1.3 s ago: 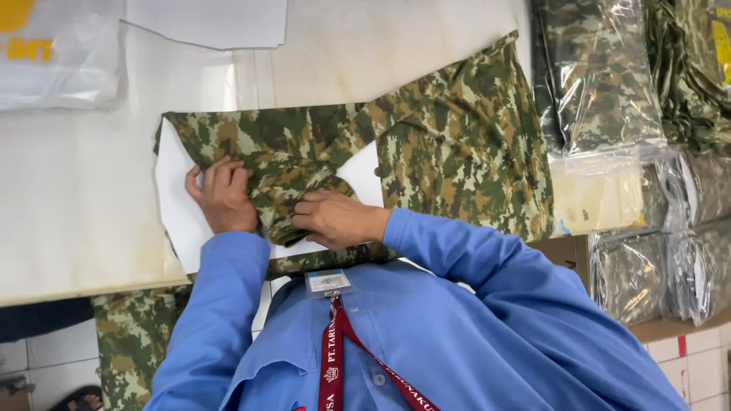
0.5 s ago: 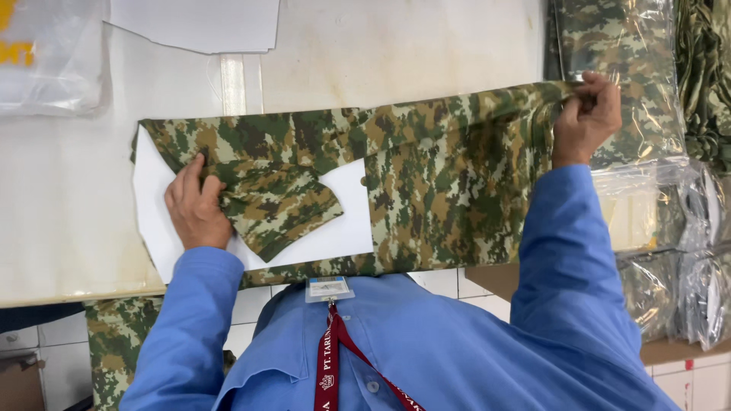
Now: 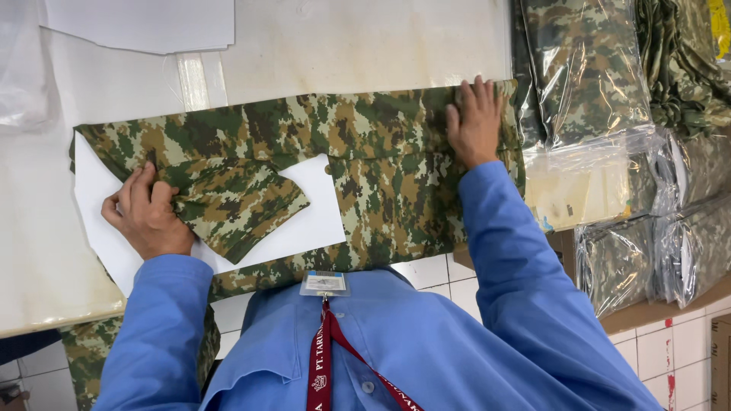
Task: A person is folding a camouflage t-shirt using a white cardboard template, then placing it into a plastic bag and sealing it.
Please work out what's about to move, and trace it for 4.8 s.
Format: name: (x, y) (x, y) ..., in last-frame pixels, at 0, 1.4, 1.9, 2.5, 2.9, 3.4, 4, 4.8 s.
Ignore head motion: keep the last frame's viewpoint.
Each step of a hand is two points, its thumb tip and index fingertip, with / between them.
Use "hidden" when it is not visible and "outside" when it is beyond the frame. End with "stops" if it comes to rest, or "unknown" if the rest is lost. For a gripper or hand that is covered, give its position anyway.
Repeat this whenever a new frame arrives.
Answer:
camouflage t-shirt: (331, 177) (305, 204) (301, 205) (313, 208) (303, 202) (284, 194) (278, 189) (268, 185)
left hand: (161, 201)/(170, 204) (187, 213)/(148, 209) (118, 335)/(49, 356) (159, 324)/(186, 304) (229, 275)/(219, 253) (167, 222)/(135, 193) (160, 209)/(104, 170) (130, 216)/(57, 198)
right hand: (458, 112)/(471, 87) (340, 233)/(350, 207) (506, 239)/(502, 233) (551, 203)/(547, 207) (519, 182)/(510, 177) (221, 133)/(196, 130) (199, 131)/(202, 122) (157, 200)/(151, 198)

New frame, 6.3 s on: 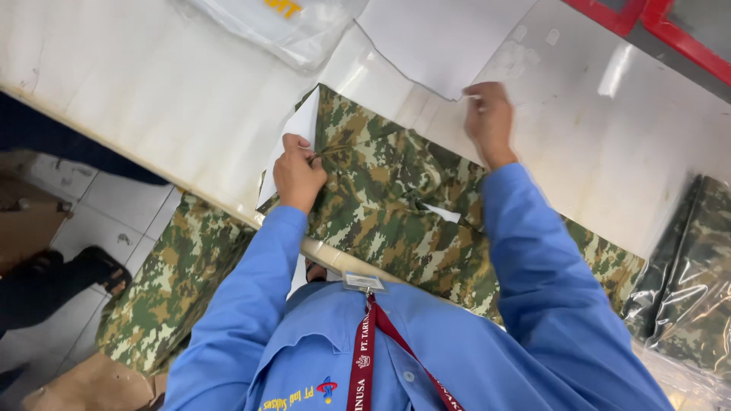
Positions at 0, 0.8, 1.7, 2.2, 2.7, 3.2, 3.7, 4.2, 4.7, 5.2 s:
camouflage t-shirt: (440, 211) (405, 221) (381, 215) (387, 218) (380, 217) (382, 217) (394, 219) (401, 224) (450, 232) (450, 239)
small clear plastic clip: hidden (431, 113) (325, 148) (317, 152) (314, 153) (315, 155) (320, 156) (319, 156) (307, 154) (314, 159)
left hand: (316, 168)/(305, 155) (314, 172)/(300, 156) (316, 177)/(302, 154) (311, 175)/(297, 153) (312, 174)/(296, 154) (314, 173)/(298, 156) (311, 174)/(300, 157) (308, 174)/(300, 157) (308, 170)/(303, 157) (366, 203)/(361, 163)
right hand: (473, 106)/(465, 96) (432, 127)/(428, 124) (329, 152)/(330, 147) (319, 152)/(315, 154) (309, 152)/(312, 155) (315, 155)/(315, 160) (325, 158)/(321, 165) (327, 159)/(317, 166) (336, 177)/(324, 164) (543, 295)/(567, 282)

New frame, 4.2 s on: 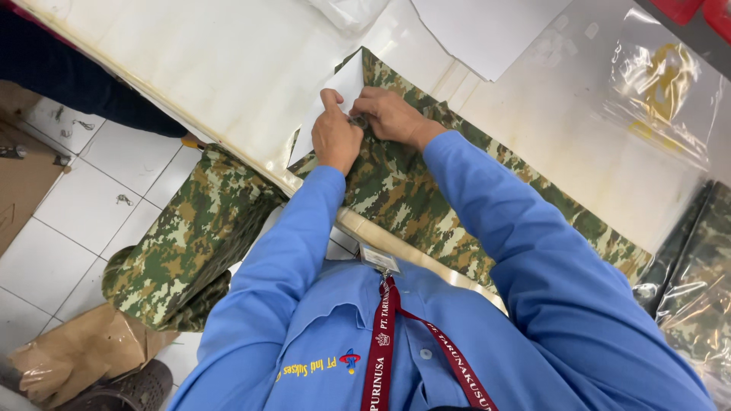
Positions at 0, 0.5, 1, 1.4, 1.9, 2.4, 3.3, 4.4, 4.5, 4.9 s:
camouflage t-shirt: (434, 188) (481, 200) (479, 208) (477, 203) (484, 207) (409, 162) (397, 153) (426, 188) (430, 186) (422, 188)
white cardboard template: (329, 100) (329, 100) (329, 100) (329, 100) (329, 100) (329, 100) hidden hidden hidden (406, 90)
left hand: (346, 129)/(341, 109) (345, 125)/(342, 111) (403, 163)/(402, 121) (483, 224)/(508, 200) (485, 212)/(492, 214) (382, 195)/(386, 165) (366, 207)/(364, 192) (383, 105)/(390, 87) (398, 101)/(386, 71) (400, 107)/(385, 71)
right hand: (364, 117)/(354, 123) (374, 135)/(364, 119) (560, 271)/(585, 260) (594, 284)/(617, 295) (642, 292)/(688, 278) (438, 129)/(469, 53) (465, 155)/(472, 135) (516, 172)/(518, 166) (489, 135)/(489, 126) (416, 114)/(415, 102)

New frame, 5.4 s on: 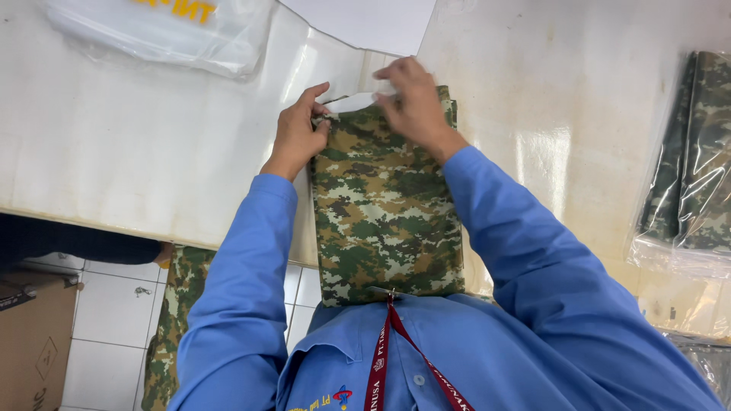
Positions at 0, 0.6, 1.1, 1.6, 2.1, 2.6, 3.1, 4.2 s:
camouflage t-shirt: (386, 200) (388, 198) (387, 201) (388, 198) (397, 200) (517, 139) (511, 152) (503, 174)
white cardboard template: (352, 103) (375, 95) (389, 95) (376, 97) (381, 109) (462, 225) (495, 243) (480, 289)
left hand: (327, 130)/(328, 92) (361, 129)/(367, 111) (352, 126)/(357, 120) (312, 115)/(314, 111) (322, 141)/(318, 127) (457, 316)/(464, 298) (474, 229)/(491, 216) (446, 276)/(464, 261)
right hand: (382, 106)/(381, 88) (442, 111)/(451, 82) (443, 115)/(441, 112) (434, 102)/(450, 111) (448, 134)/(458, 126) (422, 172)/(420, 169) (496, 237)/(502, 213) (491, 270)/(492, 229)

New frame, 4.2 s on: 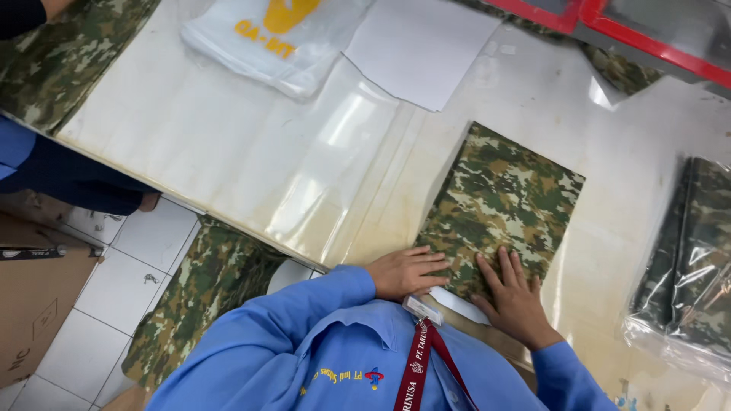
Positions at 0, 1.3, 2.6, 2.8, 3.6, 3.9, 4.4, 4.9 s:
white cardboard template: (457, 304) hidden (477, 307) stops
clear plastic bag with yellow logo: (280, 23) outside (478, 223) (495, 228) (488, 248) (489, 242) (536, 249) (531, 249)
left hand: (431, 293)/(449, 282) (240, 44)/(232, 28) (408, 253)/(411, 210) (423, 279)/(437, 236) (432, 223)/(422, 238) (434, 231)/(426, 245) (505, 231)/(504, 226) (489, 251)/(483, 238)
right hand: (474, 299)/(481, 261) (352, 180)/(369, 149) (469, 216)/(475, 198) (432, 195)/(443, 196) (436, 235)/(453, 253) (456, 233)/(465, 253) (501, 225)/(508, 231) (498, 225)/(496, 247)

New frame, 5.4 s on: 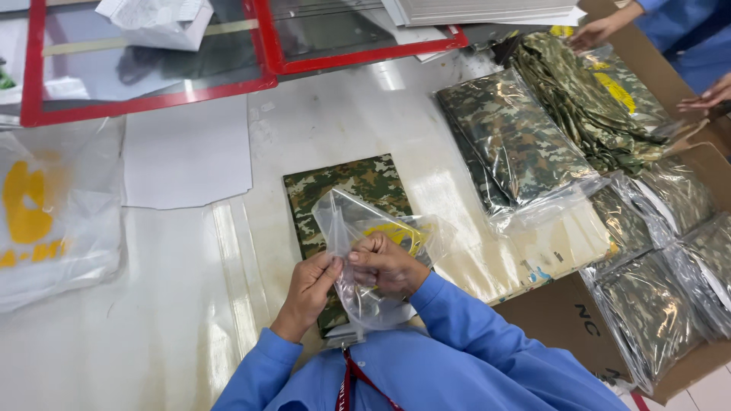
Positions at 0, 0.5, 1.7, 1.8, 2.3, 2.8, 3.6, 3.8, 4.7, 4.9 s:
white cardboard template: (348, 331) (348, 331) (348, 331) (348, 331) (348, 331) (348, 331) (348, 331) (348, 331) (416, 259) (412, 258)
clear plastic bag with yellow logo: (371, 251) (363, 244) (388, 218) (394, 217) (404, 215) (379, 222) (366, 199) (355, 187) (320, 106) (313, 113)
left hand: (337, 266)/(349, 278) (318, 238)/(333, 252) (372, 250)/(370, 263) (380, 254)/(380, 268) (362, 276)/(369, 284) (367, 287)/(352, 268) (389, 307)/(382, 284) (368, 277)/(337, 237) (317, 177)/(299, 137) (331, 206)/(315, 163)
right hand: (347, 260)/(375, 277) (350, 228)/(366, 250) (378, 233)/(383, 212) (393, 223)/(408, 179) (380, 267)/(388, 236) (386, 296)/(371, 271) (388, 259)/(387, 227) (400, 266)/(398, 234) (348, 155)/(359, 118) (339, 169)/(344, 135)

